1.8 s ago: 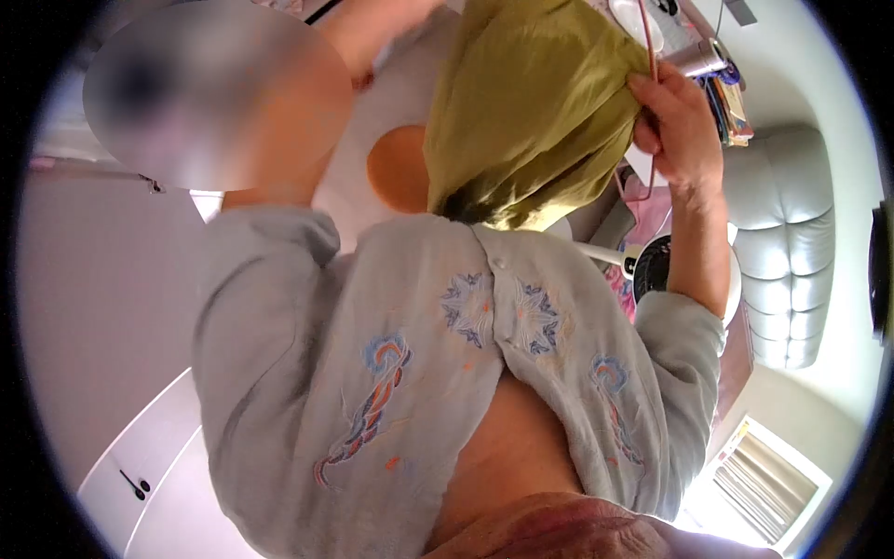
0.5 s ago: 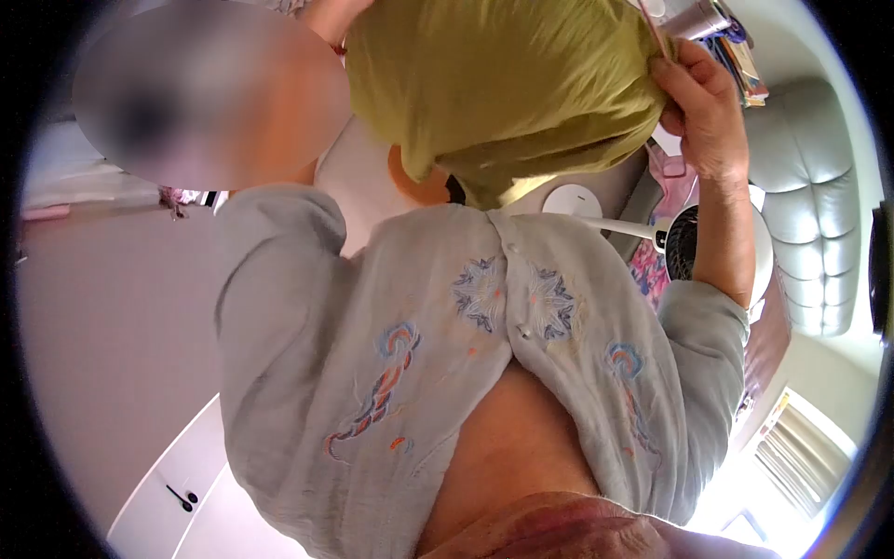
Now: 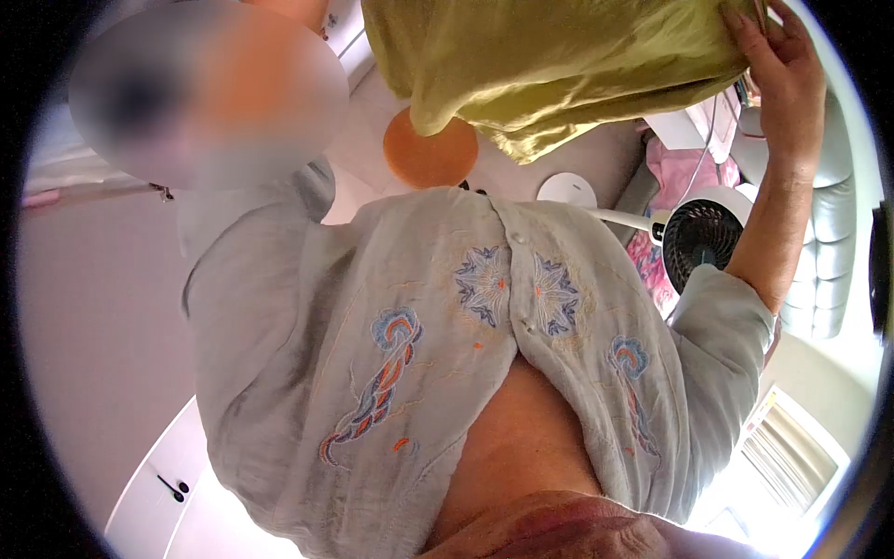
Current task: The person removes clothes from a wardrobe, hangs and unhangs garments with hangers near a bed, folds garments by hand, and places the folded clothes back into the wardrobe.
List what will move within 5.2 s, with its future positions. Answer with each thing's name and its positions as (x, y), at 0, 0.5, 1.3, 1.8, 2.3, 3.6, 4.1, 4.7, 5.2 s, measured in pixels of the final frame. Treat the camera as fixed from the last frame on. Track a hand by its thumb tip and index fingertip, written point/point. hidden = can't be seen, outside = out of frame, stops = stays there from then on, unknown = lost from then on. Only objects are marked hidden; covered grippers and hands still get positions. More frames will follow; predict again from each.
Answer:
olive green trousers: hidden hidden (573, 26) (514, 30) (469, 38) outside outside outside outside
pink wire hanger: hidden hidden (770, 24) (753, 23) (730, 22) hidden hidden hidden hidden

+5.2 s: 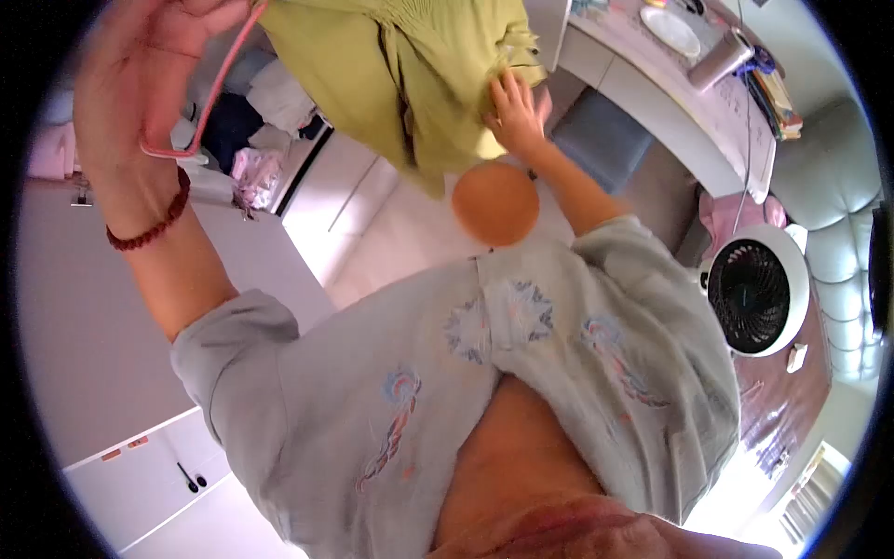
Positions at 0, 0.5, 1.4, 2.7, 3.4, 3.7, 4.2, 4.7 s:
olive green trousers: (412, 70) (355, 46) (342, 18) (386, 43) (346, 67) (298, 69) (179, 42) outside
pink wire hanger: (226, 63) (181, 88) outside hidden outside hidden hidden hidden
right hand: (491, 109)/(499, 81) (414, 166)/(404, 137) (499, 3)/outside outside outside outside unknown

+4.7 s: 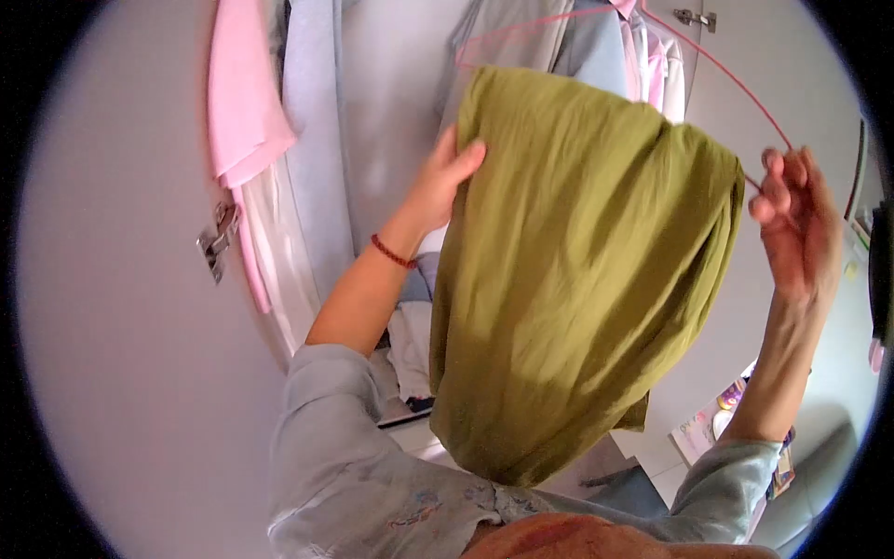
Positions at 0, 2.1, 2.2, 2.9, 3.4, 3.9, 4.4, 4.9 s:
olive green trousers: (573, 259) (426, 178) (424, 191) (439, 180) (443, 176) (410, 184) (421, 164) (472, 145)
left hand: (473, 132)/(482, 118) (371, 224)/(396, 221) (372, 224)/(395, 225) (432, 236)/(414, 212) (413, 226)/(402, 203) (343, 219)/(353, 204) (367, 201)/(354, 188) (444, 249)/(430, 215)
right hand: (810, 155)/(799, 174) (511, 5)/(504, 8) (508, 15)/(500, 18) (491, 76)/(493, 70) (487, 110)/(488, 92) (496, 125)/(494, 108) (516, 124)/(523, 98) (499, 123)/(503, 114)

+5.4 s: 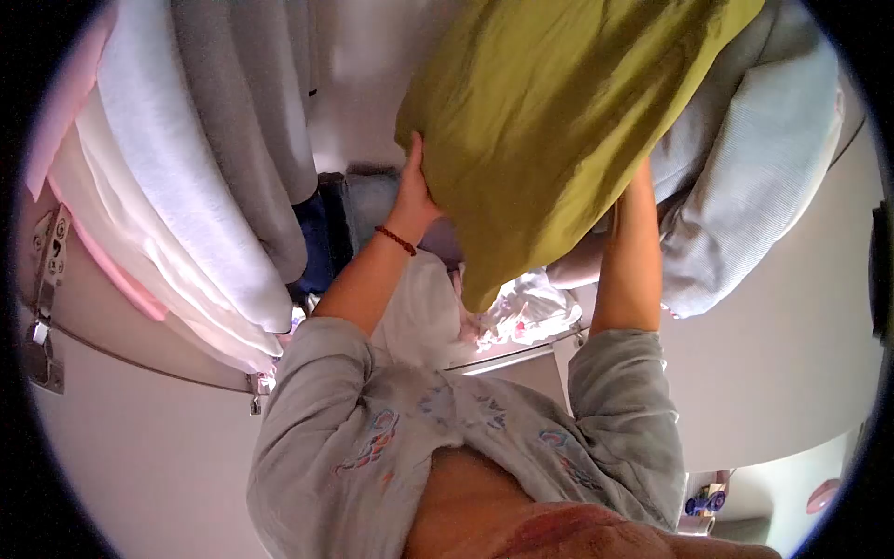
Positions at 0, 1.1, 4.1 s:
olive green trousers: (552, 126) (509, 50) (601, 67)
left hand: (416, 131)/(454, 130) (375, 83)/(411, 68) unknown
right hand: (613, 87)/(607, 76) (540, 145)/(546, 141) unknown

